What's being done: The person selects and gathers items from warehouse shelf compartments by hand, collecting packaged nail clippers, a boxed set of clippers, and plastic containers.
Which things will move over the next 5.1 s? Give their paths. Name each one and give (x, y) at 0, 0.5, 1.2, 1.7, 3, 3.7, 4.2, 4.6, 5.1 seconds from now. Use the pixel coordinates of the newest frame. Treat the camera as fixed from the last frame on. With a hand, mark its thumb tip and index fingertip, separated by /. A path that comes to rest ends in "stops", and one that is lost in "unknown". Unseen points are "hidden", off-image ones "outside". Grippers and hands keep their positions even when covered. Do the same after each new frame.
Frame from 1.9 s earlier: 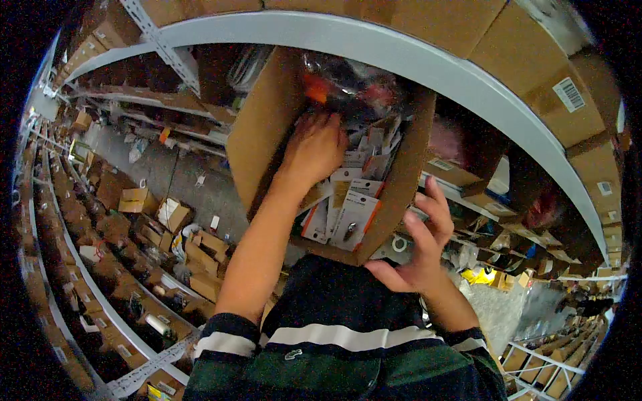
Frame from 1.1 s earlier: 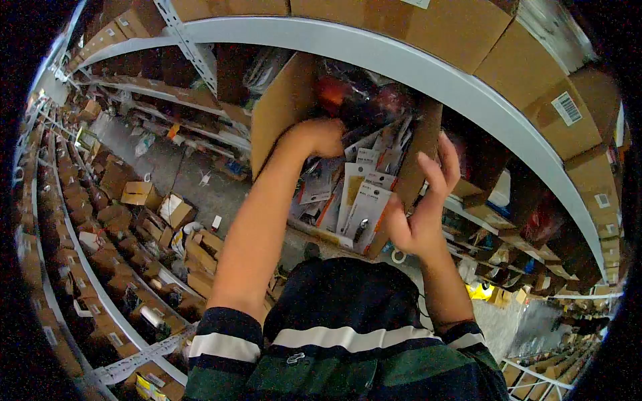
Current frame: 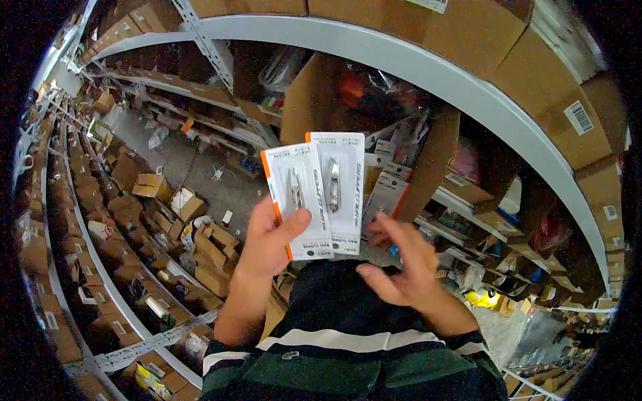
pair of white and orange nail clipper packs: (317, 196) (305, 213) (328, 259) (322, 223) (352, 101) (349, 108) hidden hidden hidden
left hand: (306, 212)/(309, 184) (289, 231)/(298, 209) (301, 316)/(243, 256) (322, 239)/(307, 211) (310, 229)/(321, 222) (316, 221)/(325, 212) (315, 220)/(327, 214) (311, 218)/(323, 213) (321, 185)/(325, 173)
right hand: (358, 270)/(378, 220) (351, 247)/(345, 244) (372, 260)/(372, 251) (340, 264)/(359, 202) (361, 85)/(366, 82) (363, 121)/(368, 112) (363, 122)/(367, 112) (347, 132)/(345, 110) (381, 237)/(378, 221)

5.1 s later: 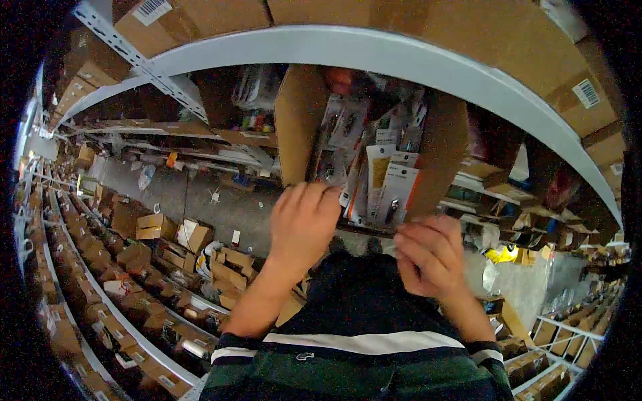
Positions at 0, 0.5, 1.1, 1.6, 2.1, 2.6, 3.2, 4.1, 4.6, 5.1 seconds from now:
white and orange nail clipper pack: (334, 185) (378, 234) (364, 192) (352, 145) (340, 141) (328, 126) (322, 125) hidden hidden hidden
white and orange nail clipper pack: hidden hidden (322, 191) (328, 169) (261, 244) (287, 244) (306, 219) (361, 156) (361, 128) (350, 125)
left hand: (330, 206)/(332, 193) (348, 276)/(330, 243) (321, 239)/(316, 222) (345, 198)/(330, 186) (240, 266)/(243, 258) (269, 260)/(272, 256) (286, 232)/(273, 214) (328, 174)/(328, 153) (337, 160)/(335, 154) (347, 148)/(337, 142)
right hand: (406, 249)/(404, 240) (379, 261)/(386, 242) (388, 222)/(386, 207) (392, 174)/(381, 155) (373, 155)/(367, 140) (340, 150)/(339, 129) (363, 224)/(361, 204) (416, 267)/(416, 250) (423, 274)/(419, 266) (410, 274)/(406, 268)

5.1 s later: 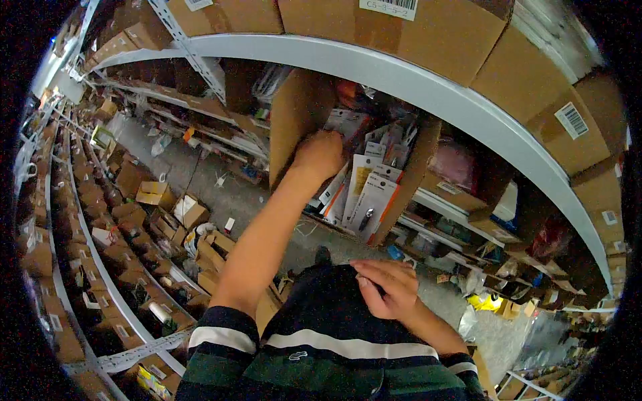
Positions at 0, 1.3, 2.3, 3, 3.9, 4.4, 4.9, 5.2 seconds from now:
white pack with gold nail file: hidden hidden (294, 159) (331, 153) hidden hidden hidden hidden
white and orange nail clipper pack: hidden hidden (299, 183) (376, 260) (388, 251) (363, 215) (329, 128) (330, 122)
left hand: (339, 154)/(332, 148) (321, 167)/(321, 161) (268, 198)/(267, 180) (312, 183)/(318, 172) (325, 152)/(325, 142) (331, 254)/(333, 237) (316, 147)/(319, 137) (321, 159)/(312, 141)
right hand: (364, 276)/(360, 267) (366, 274)/(361, 266) (375, 255)/(375, 240) (376, 280)/(374, 276) (390, 270)/(388, 267) (370, 249)/(366, 243) (370, 261)/(363, 251) (380, 266)/(372, 257)

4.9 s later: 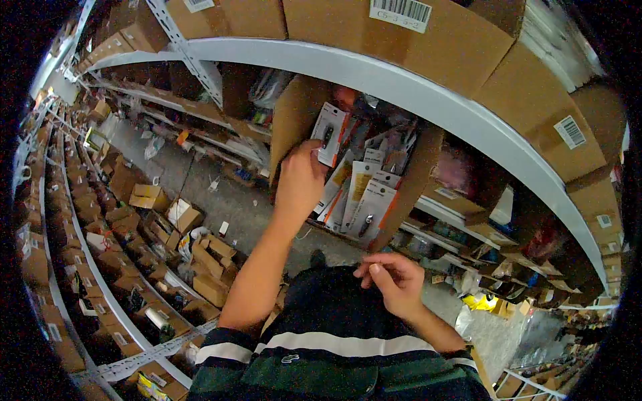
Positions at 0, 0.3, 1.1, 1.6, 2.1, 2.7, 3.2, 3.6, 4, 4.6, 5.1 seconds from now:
left hand: (316, 154)/(319, 143) (321, 165)/(311, 147) (318, 157)/(317, 157) (333, 149)/(335, 130) (357, 152)/(354, 127) (405, 162)/(391, 150) (386, 183)/(379, 164) (415, 140)/(407, 132) (382, 187)/(373, 180) (364, 201)/(374, 188) (378, 220)/(376, 197)
right hand: (372, 268)/(365, 258) (381, 272)/(373, 263) (375, 278)/(368, 274) (368, 274)/(360, 270) (374, 261)/(368, 254) (373, 230)/(418, 200) (379, 227)/(404, 201) (376, 229)/(403, 202) (381, 225)/(405, 196) (379, 227)/(406, 197) (374, 235)/(428, 199)

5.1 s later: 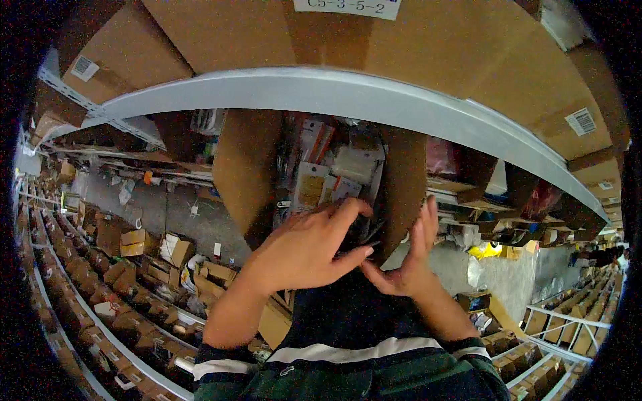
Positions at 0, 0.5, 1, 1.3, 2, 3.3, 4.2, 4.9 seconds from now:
white plastic container with purple label: (354, 163) hidden hidden hidden hidden (395, 310) (513, 179) (514, 181)
left hand: (367, 248)/(358, 219) (344, 173)/(349, 151) (341, 181)/(344, 142) (347, 178)/(346, 133) (338, 187)/(357, 145) (390, 335)/(347, 271) (379, 313)/(376, 292) (342, 149)/(339, 139)
right hand: (365, 256)/(418, 218) (358, 257)/(353, 231) (356, 252)/(354, 230) (357, 251)/(355, 227) (358, 251)/(358, 226) (401, 336)/(424, 283) (507, 197)/(523, 184) (379, 254)/(410, 218)

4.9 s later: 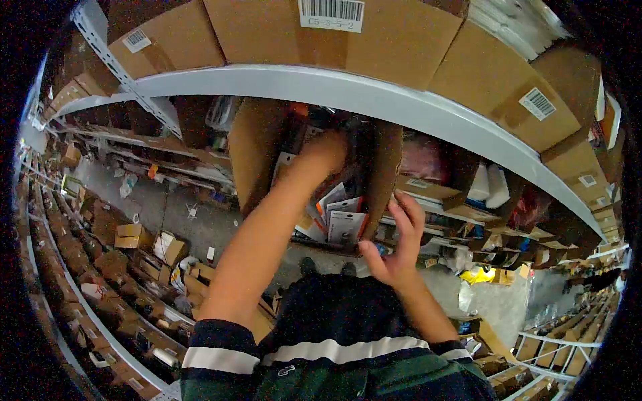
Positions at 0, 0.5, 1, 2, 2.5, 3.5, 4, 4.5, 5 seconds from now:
white and orange nail clipper pack: hidden hidden (349, 152) (342, 212) (336, 154) hidden hidden hidden hidden
left hand: (341, 153)/(339, 145) (357, 155)/(350, 142) (309, 155)/(311, 141) (332, 237)/(318, 203) (327, 151)/(330, 149) (359, 161)/(365, 142) (355, 159)/(361, 136) (338, 175)/(344, 156) (348, 170)/(345, 168)
right hand: (367, 239)/(395, 203) (374, 226)/(399, 195) (371, 228)/(397, 195) (358, 265)/(360, 236) (394, 281)/(396, 259) (393, 267)/(392, 251) (393, 259)/(391, 246) (394, 257)/(393, 245) (390, 261)/(388, 249)

